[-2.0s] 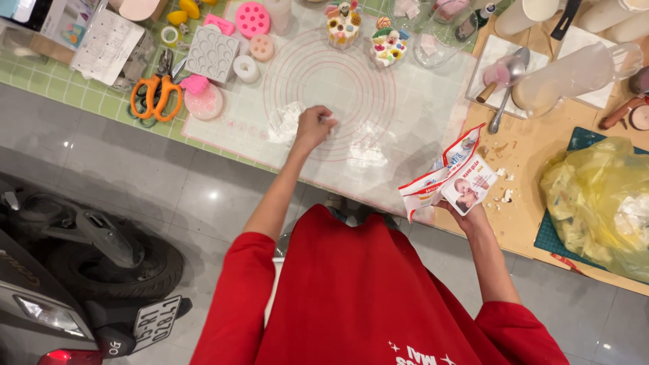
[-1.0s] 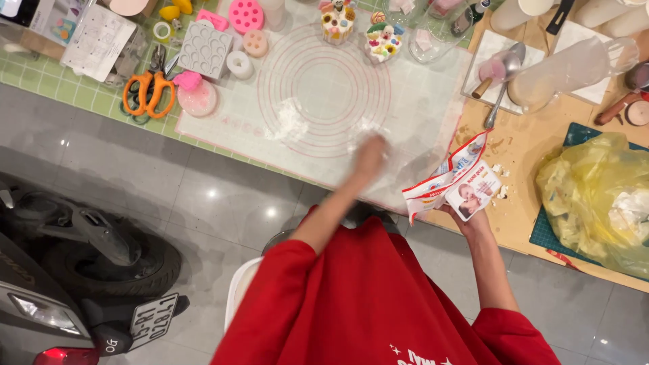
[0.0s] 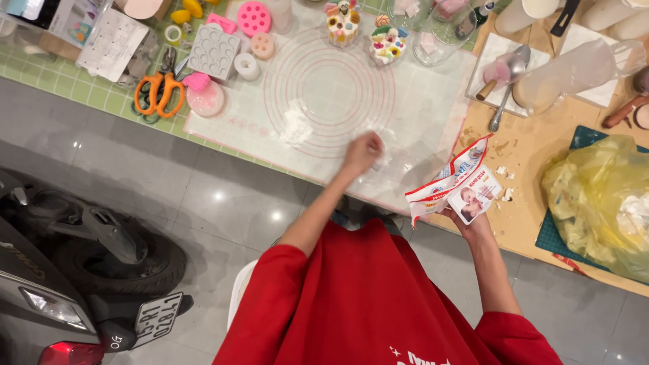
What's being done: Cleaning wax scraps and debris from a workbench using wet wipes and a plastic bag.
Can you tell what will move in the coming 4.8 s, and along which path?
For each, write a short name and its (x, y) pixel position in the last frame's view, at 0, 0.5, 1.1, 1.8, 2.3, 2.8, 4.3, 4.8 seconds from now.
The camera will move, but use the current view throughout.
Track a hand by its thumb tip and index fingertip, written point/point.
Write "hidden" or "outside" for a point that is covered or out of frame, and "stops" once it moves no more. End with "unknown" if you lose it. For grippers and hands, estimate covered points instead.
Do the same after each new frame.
red and white wet wipes pack: (458, 186) (463, 188) (459, 175) (453, 174) (448, 174) (446, 184) (525, 208) (497, 198)
crumpled white wet wipe: (375, 147) (332, 140) (282, 131) (199, 143) (256, 142) (316, 140) (394, 148) hidden
left hand: (378, 151)/(378, 146) (320, 130)/(322, 127) (283, 134)/(284, 131) (203, 142)/(197, 140) (215, 142)/(215, 130) (317, 146)/(313, 137) (398, 152)/(392, 143) (290, 159)/(293, 147)
right hand: (462, 189)/(451, 183) (466, 190)/(456, 183) (458, 176)/(446, 171) (449, 175)/(439, 171) (448, 175)/(439, 170) (449, 186)/(440, 181) (529, 212)/(518, 204) (500, 202)/(491, 194)

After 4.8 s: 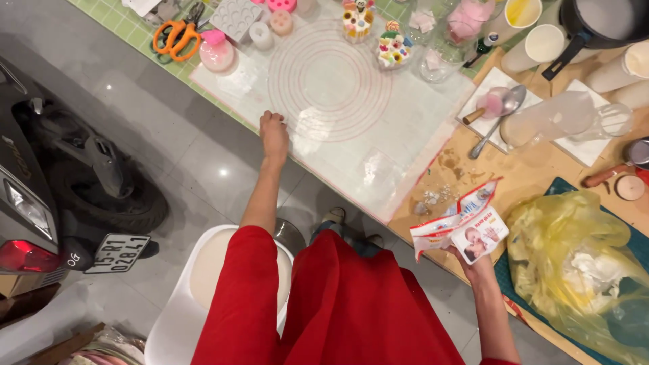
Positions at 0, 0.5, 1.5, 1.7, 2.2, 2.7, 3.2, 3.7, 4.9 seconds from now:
red and white wet wipes pack: (464, 226) (446, 207) (477, 262) (479, 259) (474, 254) (481, 252) (477, 256) stops
crumpled white wet wipe: hidden hidden (389, 135) (395, 145) (416, 169) (435, 192) (387, 140) (397, 143) (406, 150)
left hand: (277, 130)/(283, 119) (276, 128)/(282, 122) (383, 138)/(389, 131) (385, 152)/(392, 142) (403, 169)/(411, 165) (436, 194)/(435, 186) (375, 138)/(383, 131) (389, 144)/(394, 142) (399, 151)/(402, 148)
right hand: (466, 230)/(461, 222) (450, 211)/(444, 202) (480, 267)/(475, 255) (478, 268)/(475, 254) (479, 262)/(474, 251) (484, 260)/(479, 249) (483, 264)/(477, 254) stops

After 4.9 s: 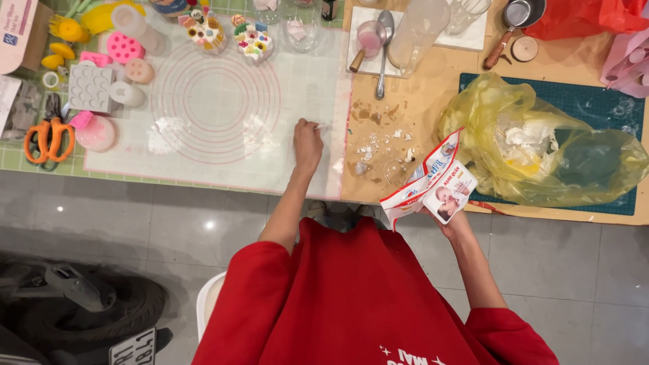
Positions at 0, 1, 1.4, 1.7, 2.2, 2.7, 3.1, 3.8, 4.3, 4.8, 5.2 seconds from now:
red and white wet wipes pack: (434, 184) (440, 186) (445, 186) (438, 186) (441, 179) (447, 180) (442, 182) (433, 174) (431, 165) (448, 168) (435, 178)
crumpled white wet wipe: (321, 128) (340, 149) (274, 143) (297, 150) (291, 162) (293, 159) (305, 158) (303, 160) (325, 171) (315, 174) (319, 143)
left hand: (316, 132)/(317, 128) (333, 161)/(339, 151) (275, 143)/(275, 136) (290, 159)/(292, 150) (292, 165)/(289, 161) (295, 162)/(294, 159) (295, 168)/(299, 158) (297, 172)/(299, 160) (321, 173)/(320, 166) (309, 181)/(309, 172) (319, 145)/(318, 139)
right hand: (441, 190)/(434, 183) (446, 189)/(439, 182) (451, 191)/(442, 184) (444, 190)/(437, 183) (448, 184)/(440, 178) (451, 188)/(444, 181) (449, 188)/(442, 183) (444, 181)/(437, 176) (440, 174)/(434, 166) (454, 189)/(458, 175) (447, 195)/(443, 188)

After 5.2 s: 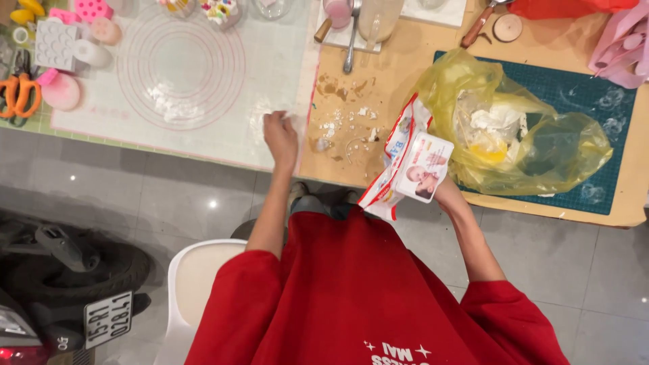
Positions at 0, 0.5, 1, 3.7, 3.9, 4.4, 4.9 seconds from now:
red and white wet wipes pack: (410, 162) (452, 144) (496, 152) (452, 273) (389, 237) (349, 206) hidden
crumpled white wet wipe: (289, 119) (302, 95) hidden (319, 70) (352, 113) (373, 96) (349, 84)
yellow plastic bag: (507, 129) (507, 129) (507, 129) (463, 279) (404, 247) (351, 211) (364, 192)
left hand: (289, 121)/(289, 115) (294, 102)/(298, 91) (339, 82)/(328, 68) (314, 75)/(317, 71) (340, 114)/(347, 110) (363, 98)/(372, 95) (341, 96)/(348, 91)
right hand: (420, 181)/(417, 173) (457, 157)/(481, 127) (504, 150)/(502, 125) (549, 347)/(528, 315) (461, 294)/(470, 253) (376, 230)/(392, 211) (372, 187)/(371, 185)

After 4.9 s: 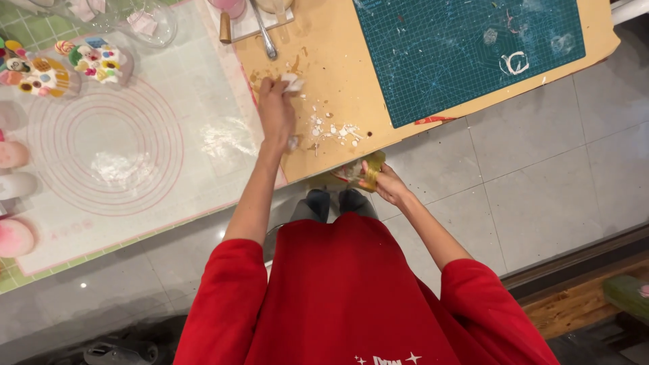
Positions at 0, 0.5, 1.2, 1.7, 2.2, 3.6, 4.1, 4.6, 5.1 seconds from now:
crumpled white wet wipe: (291, 82) (344, 134) (344, 141) (315, 99) (378, 148) (327, 43) (390, 147) (380, 144) (318, 103)
yellow plastic bag: (360, 172) (362, 175) (370, 171) (370, 175) (383, 172) (385, 170) (390, 171) (391, 172) (381, 173)
white wax scraps: (335, 131) (354, 136) (363, 139) (362, 135) hidden hidden hidden hidden hidden
left hand: (290, 98)/(295, 89) (337, 142)/(344, 134) (339, 151)/(341, 142) (314, 114)/(316, 103) (368, 153)/(374, 146) (322, 56)/(330, 45) (375, 147)/(386, 144) (365, 142)/(375, 134) (310, 113)/(316, 102)
right hand: (366, 164)/(363, 162) (376, 155)/(368, 157) (385, 156)/(377, 155) (389, 155)/(382, 151) (393, 151)/(382, 153) (402, 151)/(397, 147) (407, 147)/(395, 151) (401, 149)/(393, 151) (396, 151)/(385, 156)

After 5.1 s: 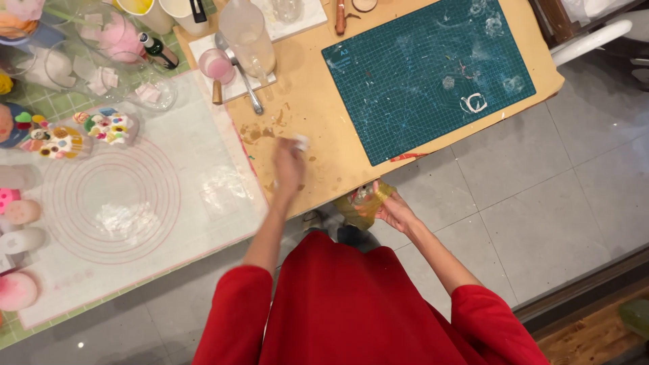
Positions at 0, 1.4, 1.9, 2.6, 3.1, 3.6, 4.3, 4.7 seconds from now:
crumpled white wet wipe: (300, 144) (309, 180) (228, 119) (260, 143) (345, 203) (190, 117) (203, 123) (204, 117)
yellow plastic bag: (363, 204) (350, 213) (351, 216) (349, 216) (352, 219) (340, 217) stops
left hand: (293, 153)/(298, 143) (307, 190)/(310, 181) (230, 127)/(226, 119) (253, 153)/(258, 145) (328, 203)/(330, 192) (194, 120)/(188, 114) (199, 131)/(196, 122) (201, 128)/(200, 120)
right hand: (375, 182)/(367, 187) (362, 190)/(356, 196) (362, 192)/(357, 195) (359, 192)/(354, 196) (357, 193)/(350, 198) (349, 195)/(345, 198) stops

